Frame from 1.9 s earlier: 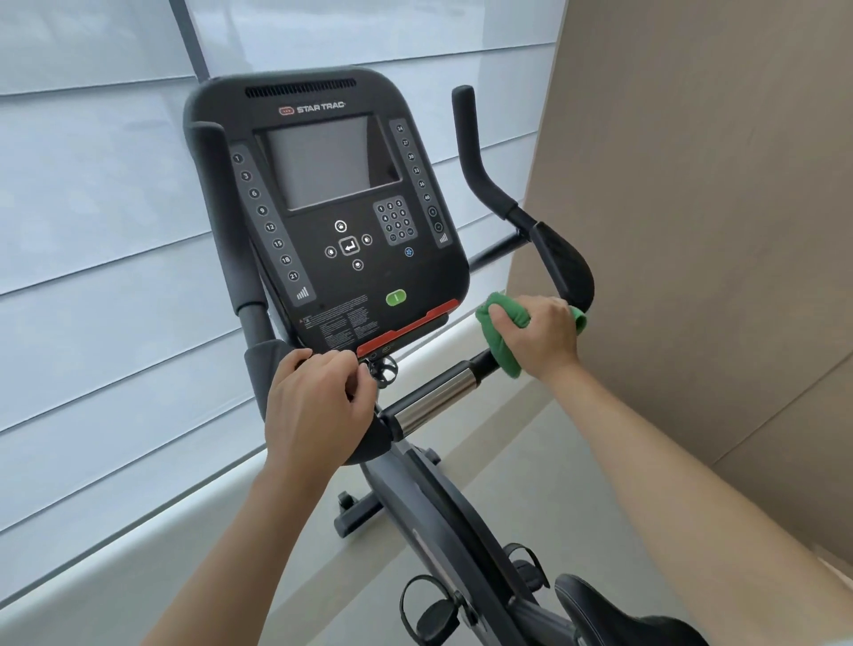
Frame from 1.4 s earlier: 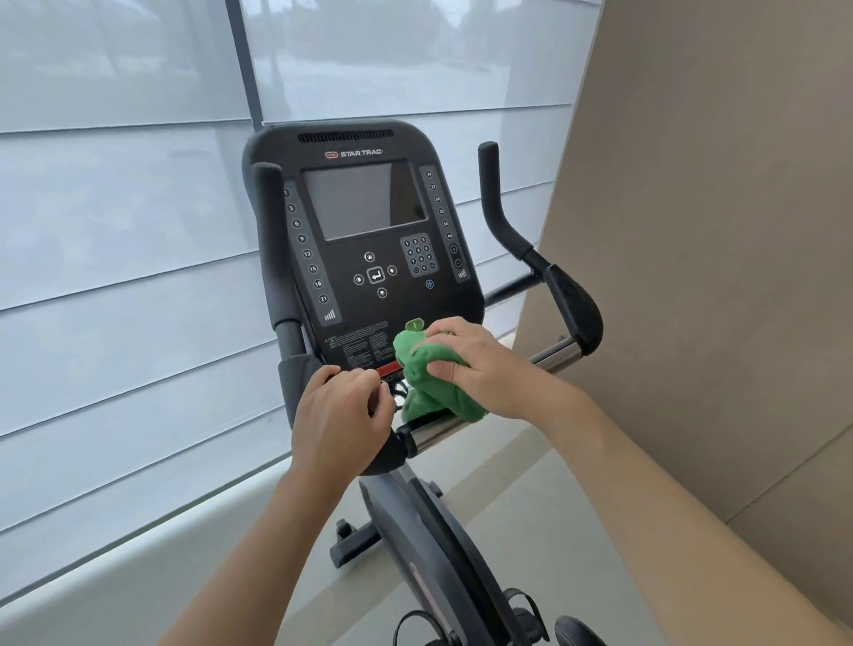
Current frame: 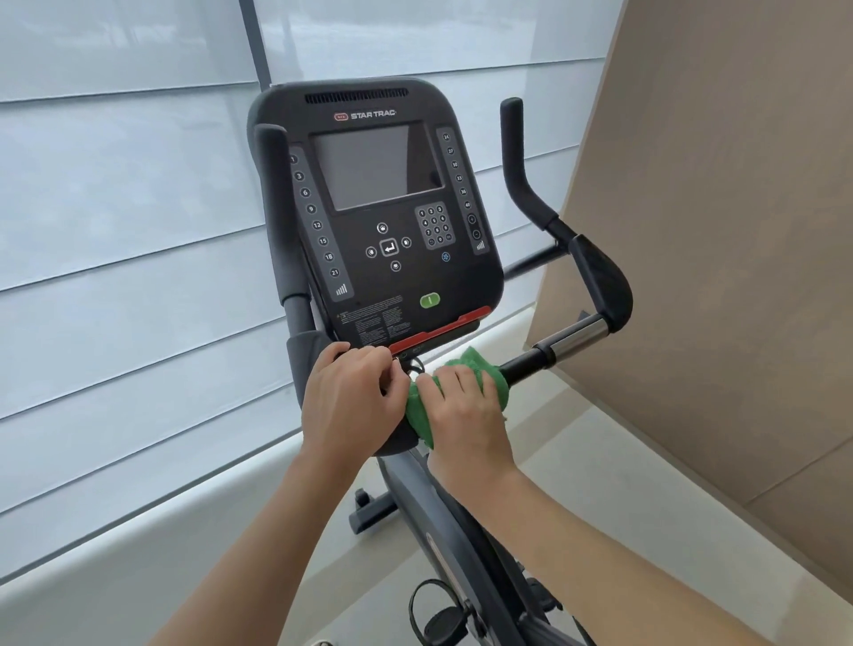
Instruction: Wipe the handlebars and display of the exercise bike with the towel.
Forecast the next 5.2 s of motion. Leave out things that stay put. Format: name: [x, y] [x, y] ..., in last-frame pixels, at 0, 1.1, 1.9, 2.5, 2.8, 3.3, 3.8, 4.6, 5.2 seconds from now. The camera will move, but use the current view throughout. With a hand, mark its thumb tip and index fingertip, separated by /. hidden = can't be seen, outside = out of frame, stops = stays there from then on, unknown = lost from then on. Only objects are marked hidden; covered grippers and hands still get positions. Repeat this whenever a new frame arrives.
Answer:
green towel: [457, 390] [534, 373] [531, 361] [558, 334] [523, 354] [467, 387] [549, 345] [501, 366] [451, 398]
left hand: [390, 360]/[378, 388] [493, 368]/[472, 384] [501, 382]/[471, 395] [504, 389]/[471, 389] [494, 356]/[481, 345] [393, 381]/[401, 382] [385, 386]/[394, 391] [390, 380]/[394, 376] [393, 383]/[400, 382]
right hand: [439, 436]/[427, 393] [543, 392]/[517, 382] [552, 378]/[531, 339] [587, 344]/[571, 337] [541, 370]/[525, 347] [425, 439]/[412, 403] [576, 356]/[554, 339] [507, 393]/[497, 369] [435, 429]/[426, 401]

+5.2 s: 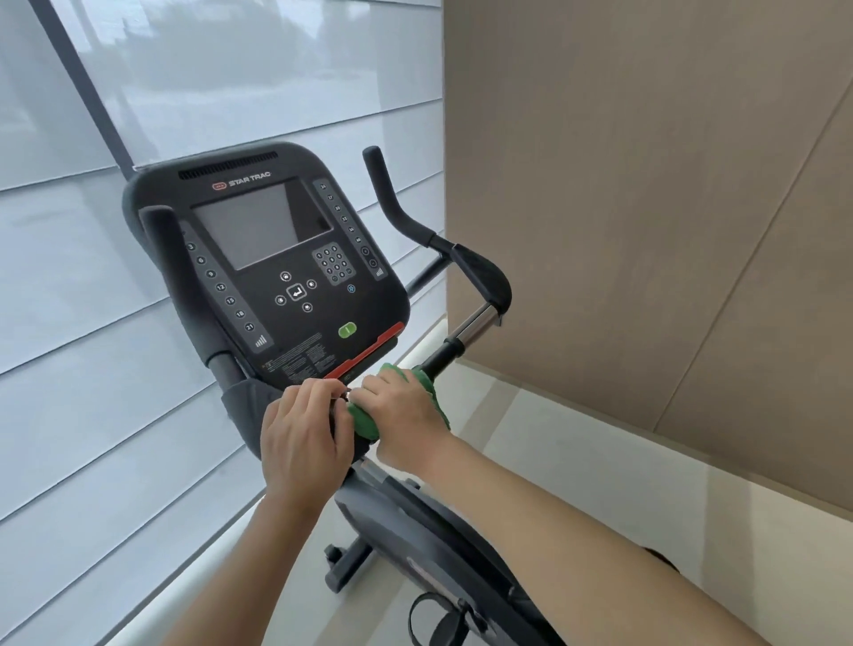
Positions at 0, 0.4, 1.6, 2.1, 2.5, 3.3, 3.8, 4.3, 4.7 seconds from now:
green towel: [386, 400] [390, 431] outside hidden hidden outside outside outside outside
left hand: [332, 400]/[338, 398] [347, 417]/[344, 408] outside unknown
right hand: [380, 431]/[365, 409] [397, 482]/[381, 435] outside unknown

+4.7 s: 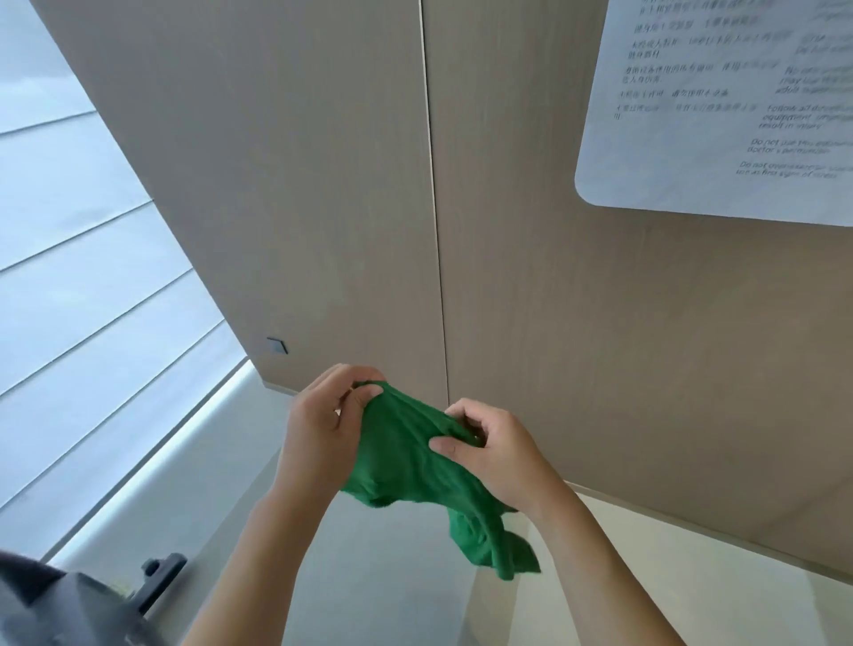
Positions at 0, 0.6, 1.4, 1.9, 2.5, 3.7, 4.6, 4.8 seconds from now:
green towel: [426, 466] [359, 389] [135, 313] [46, 330] outside outside outside outside
left hand: [363, 389]/[382, 388] [243, 333]/[253, 328] [150, 328]/[145, 328] [37, 319]/[33, 307] outside outside outside outside
right hand: [432, 438]/[434, 433] [396, 360]/[392, 355] [125, 279]/[108, 278] [54, 284]/[46, 272] outside outside outside outside

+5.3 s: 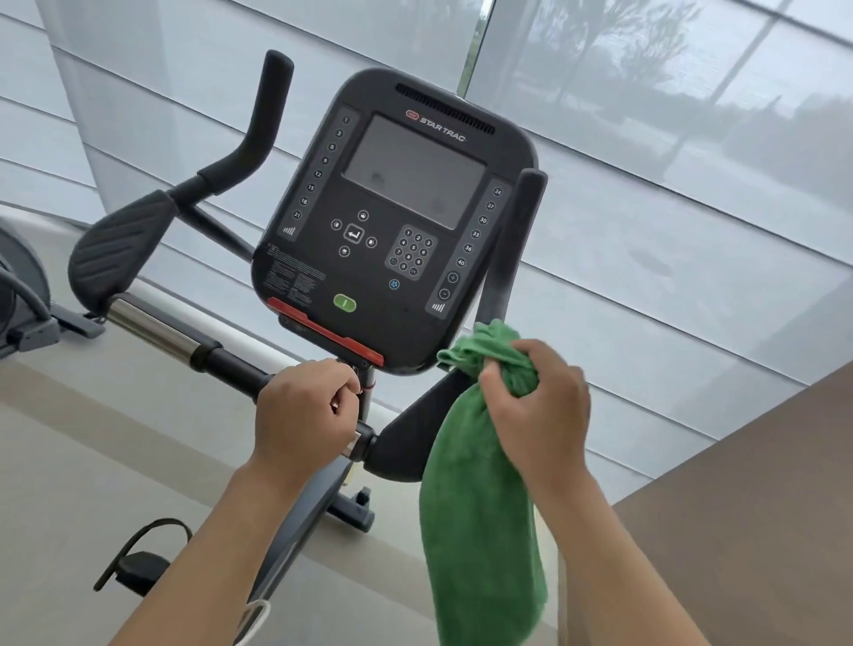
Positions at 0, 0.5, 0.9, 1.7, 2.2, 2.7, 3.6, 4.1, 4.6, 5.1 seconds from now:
green towel: [480, 473] [423, 415] [421, 451] [429, 450] [423, 402] [436, 464] [441, 437] [438, 448] [506, 404] [570, 263]
left hand: [342, 380]/[350, 393] [337, 385]/[345, 396] [336, 384]/[344, 397] [332, 388]/[341, 400] [329, 383]/[339, 399] [323, 379]/[340, 398] [313, 384]/[323, 404] [316, 381]/[324, 404] [360, 365]/[380, 379] [466, 349]/[483, 352]
right hand: [492, 365]/[500, 358] [381, 472]/[394, 416] [417, 406]/[425, 402] [444, 374]/[444, 366] [422, 372]/[399, 325] [378, 401]/[418, 411] [378, 412]/[394, 430] [371, 381]/[392, 411] [510, 293]/[518, 333] [598, 154]/[580, 185]

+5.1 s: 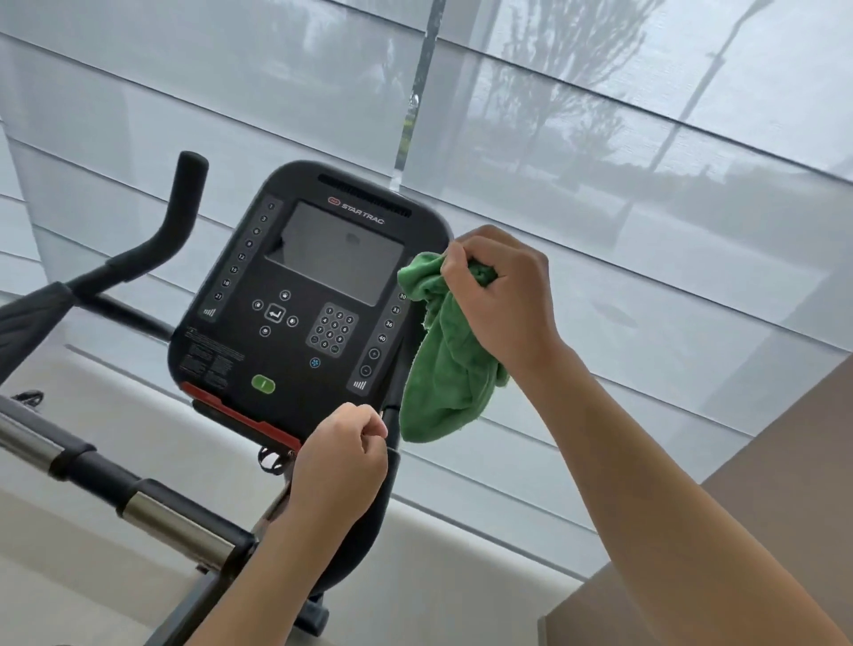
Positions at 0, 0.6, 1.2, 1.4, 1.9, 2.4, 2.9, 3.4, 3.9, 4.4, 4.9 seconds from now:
green towel: [446, 349] [430, 321] [422, 313] [432, 310] [418, 309] [410, 303] [417, 318] [413, 409] [407, 370] [434, 337] [413, 357]
left hand: [364, 436]/[380, 438] [366, 441]/[369, 447] [368, 437]/[372, 445] [368, 437]/[374, 445] [370, 437]/[375, 446] [369, 436]/[374, 446] [370, 439]/[372, 447] [365, 461]/[369, 448] [361, 461]/[366, 451] [362, 458]/[369, 450] [371, 452]/[375, 447]
right hand: [459, 248]/[449, 275] [399, 269]/[417, 270] [396, 262]/[413, 263] [392, 261]/[416, 266] [399, 258]/[415, 265] [405, 287]/[413, 253] [422, 341]/[423, 306] [423, 409]/[422, 395] [405, 379]/[408, 352] [456, 330]/[464, 299] [422, 360]/[436, 319]

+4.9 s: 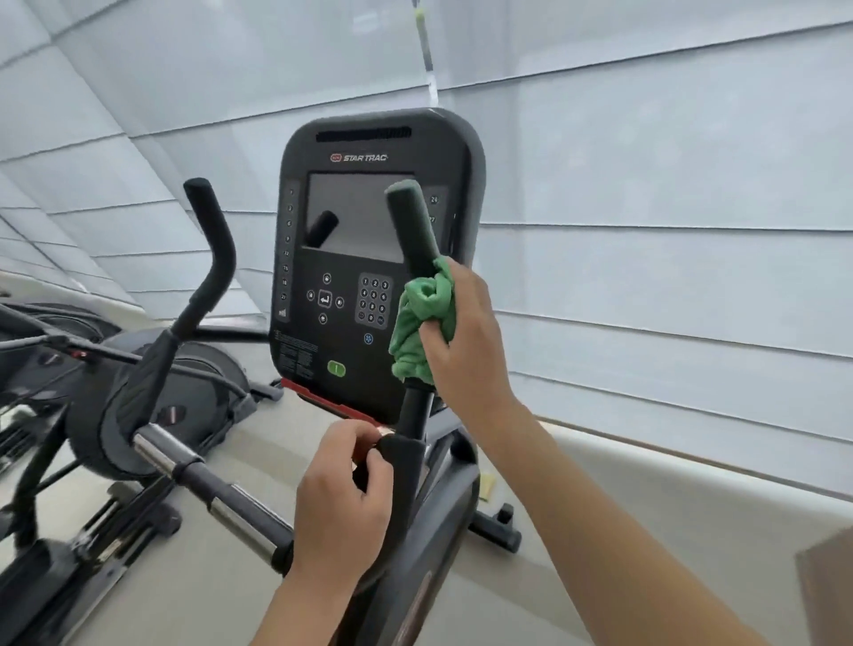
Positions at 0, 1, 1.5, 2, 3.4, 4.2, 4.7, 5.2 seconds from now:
green towel: [421, 324] [433, 357] [402, 272] [400, 294] [367, 382] [364, 385] [402, 415] [405, 408]
left hand: [375, 451]/[384, 443] [376, 456]/[385, 451] [380, 452]/[381, 449] [373, 462]/[371, 459] [358, 484]/[364, 470] [350, 490]/[350, 478] [346, 491]/[353, 471] [344, 490]/[357, 471]
right hand: [435, 324]/[440, 267] [451, 345]/[445, 317] [411, 270]/[395, 216] [403, 342]/[402, 323] [361, 413]/[374, 407] [371, 377]/[343, 349] [419, 425]/[405, 418] [415, 426]/[403, 419]

